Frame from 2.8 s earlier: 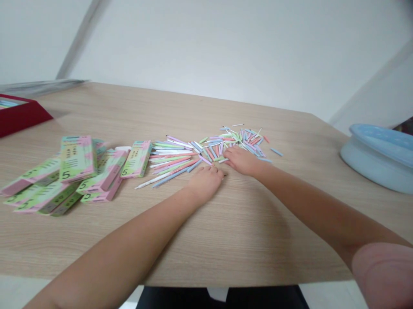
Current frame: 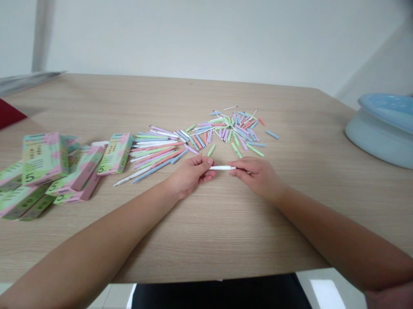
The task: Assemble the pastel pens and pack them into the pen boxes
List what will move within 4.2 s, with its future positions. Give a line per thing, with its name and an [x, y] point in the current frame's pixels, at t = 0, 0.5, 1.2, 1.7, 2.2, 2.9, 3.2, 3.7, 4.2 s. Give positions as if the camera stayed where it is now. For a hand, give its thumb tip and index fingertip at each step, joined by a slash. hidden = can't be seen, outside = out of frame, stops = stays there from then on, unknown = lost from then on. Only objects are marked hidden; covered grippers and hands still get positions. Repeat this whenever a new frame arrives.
white pen barrel with clip: [223, 168] [233, 164] [226, 176] [219, 171] [199, 159] [203, 171] hidden hidden hidden
green tapered pen front section: [212, 150] [212, 150] [212, 150] [212, 150] [212, 150] [212, 150] [212, 150] [212, 150] [220, 162]
left hand: [214, 162]/[213, 165] [214, 162]/[214, 165] [204, 165]/[204, 159] [222, 178]/[223, 180] [190, 143]/[199, 168] [208, 162]/[201, 180] [210, 167]/[204, 183] [213, 169]/[206, 185] [213, 171]/[205, 185]
right hand: [231, 171]/[225, 168] [233, 162]/[234, 159] [224, 172]/[231, 165] [227, 171]/[227, 167] [227, 168]/[224, 166] [230, 158]/[228, 158] [227, 132]/[224, 131] [221, 134]/[214, 132] [201, 136]/[199, 133]

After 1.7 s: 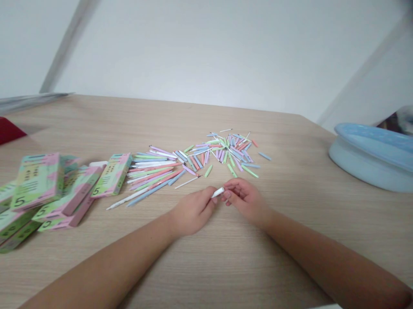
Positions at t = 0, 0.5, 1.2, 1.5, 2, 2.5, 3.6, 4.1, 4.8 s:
white pen barrel with clip: [217, 193] [198, 182] [202, 194] hidden hidden hidden hidden hidden hidden
green tapered pen front section: [208, 171] [208, 171] [208, 171] [208, 171] [208, 171] [218, 184] [247, 213] [272, 230] hidden
left hand: [220, 201]/[221, 203] [190, 166]/[198, 191] [207, 185]/[200, 203] [209, 190]/[202, 206] [212, 192]/[204, 209] [211, 195]/[204, 209] [212, 194]/[204, 210] stops
right hand: [224, 193]/[224, 189] [224, 190]/[222, 188] [227, 181]/[225, 180] [223, 154]/[221, 152] [218, 155]/[211, 152] [199, 157]/[197, 154] unknown

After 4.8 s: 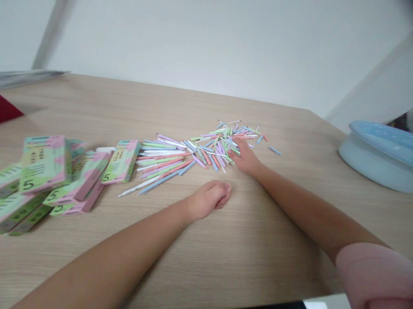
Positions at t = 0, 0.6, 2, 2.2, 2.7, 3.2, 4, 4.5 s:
white pen barrel with clip: hidden hidden hidden hidden hidden hidden [200, 163] [215, 176]
white tapered pen front section: hidden hidden [216, 125] [214, 126] [212, 127] [219, 117] [244, 174] [246, 174]
left hand: [231, 186]/[221, 204] [231, 188]/[220, 204] [231, 190]/[221, 205] [230, 191]/[220, 206] [233, 190]/[222, 207] [232, 188]/[221, 205] [202, 147]/[198, 171] [232, 184]/[226, 184]
right hand: [229, 152]/[231, 139] [219, 125]/[218, 124] [214, 132]/[214, 128] [213, 133]/[214, 129] [212, 133]/[212, 130] [215, 121]/[215, 124] [234, 181]/[235, 180] [236, 181]/[235, 179]

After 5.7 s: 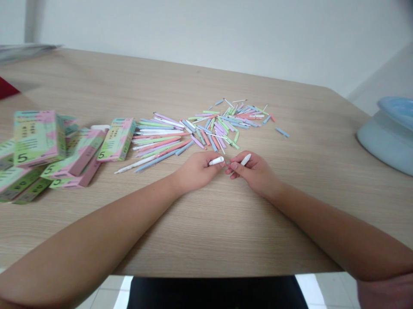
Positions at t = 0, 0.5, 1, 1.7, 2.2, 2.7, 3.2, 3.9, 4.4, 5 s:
white pen barrel with clip: [216, 161] [215, 160] [216, 162] [216, 163] [216, 165] [210, 154] [207, 153] [221, 174] [216, 162] [215, 157]
white tapered pen front section: [245, 160] [248, 158] [247, 161] [246, 162] [251, 156] [249, 155] [246, 158] [243, 163] [243, 161] [229, 155]
left hand: [225, 163]/[221, 173] [223, 163]/[221, 170] [225, 166]/[226, 167] [226, 167]/[226, 168] [224, 168]/[224, 174] [213, 158]/[212, 159] [208, 156]/[206, 157] [224, 172]/[229, 169] [218, 165]/[221, 165] [215, 160]/[216, 163]
right hand: [229, 165]/[232, 163] [232, 163]/[235, 161] [229, 167]/[229, 165] [230, 166]/[229, 166] [236, 159]/[237, 161] [234, 158]/[234, 158] [231, 162]/[230, 160] [229, 166]/[224, 170] [231, 162]/[230, 161] [225, 166]/[223, 168]

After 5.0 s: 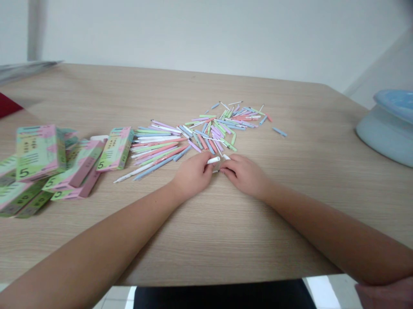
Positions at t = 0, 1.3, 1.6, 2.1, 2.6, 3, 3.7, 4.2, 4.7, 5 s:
white pen barrel with clip: [213, 160] [211, 157] [212, 158] [216, 164] [213, 161] [213, 161] [216, 164] [217, 162] [204, 150] [205, 151]
white tapered pen front section: [226, 158] [241, 159] [240, 161] [237, 163] [239, 161] [237, 162] [234, 167] [231, 174] [225, 178] [235, 172]
left hand: [213, 164]/[214, 167] [216, 160]/[215, 167] [216, 161]/[213, 169] [222, 168]/[219, 174] [220, 166]/[215, 172] [221, 166]/[215, 173] [221, 168]/[218, 173] [216, 168]/[221, 169] [215, 158]/[217, 158] [211, 156]/[212, 160]
right hand: [223, 170]/[222, 172] [230, 166]/[230, 169] [229, 168]/[229, 170] [225, 170]/[223, 170] [234, 161]/[227, 161] [232, 163]/[235, 163] [229, 169]/[230, 168] [227, 178]/[222, 176] [219, 183]/[216, 183] [229, 174]/[225, 175]

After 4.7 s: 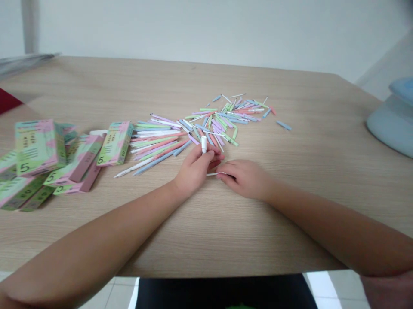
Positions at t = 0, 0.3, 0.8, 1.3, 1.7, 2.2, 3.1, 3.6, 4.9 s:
white pen barrel with clip: [204, 145] [205, 146] [210, 157] [219, 164] [220, 162] [224, 163] stops
white tapered pen front section: [225, 173] [236, 167] [245, 160] [236, 165] [241, 162] stops
thin white ink refill: [214, 174] [218, 166] [226, 157] [227, 163] [229, 162] hidden hidden hidden hidden
left hand: [215, 153]/[217, 153] [211, 151]/[213, 155] [203, 161]/[209, 162] [218, 170]/[218, 165] [219, 165]/[217, 168] [221, 166]/[220, 169] stops
right hand: [219, 178]/[216, 178] [229, 169]/[225, 170] [236, 161]/[233, 163] [229, 167]/[227, 163] [238, 166]/[235, 165] [234, 166]/[236, 163] [239, 167]/[236, 169] [242, 170]/[242, 168] [237, 168]/[238, 169]

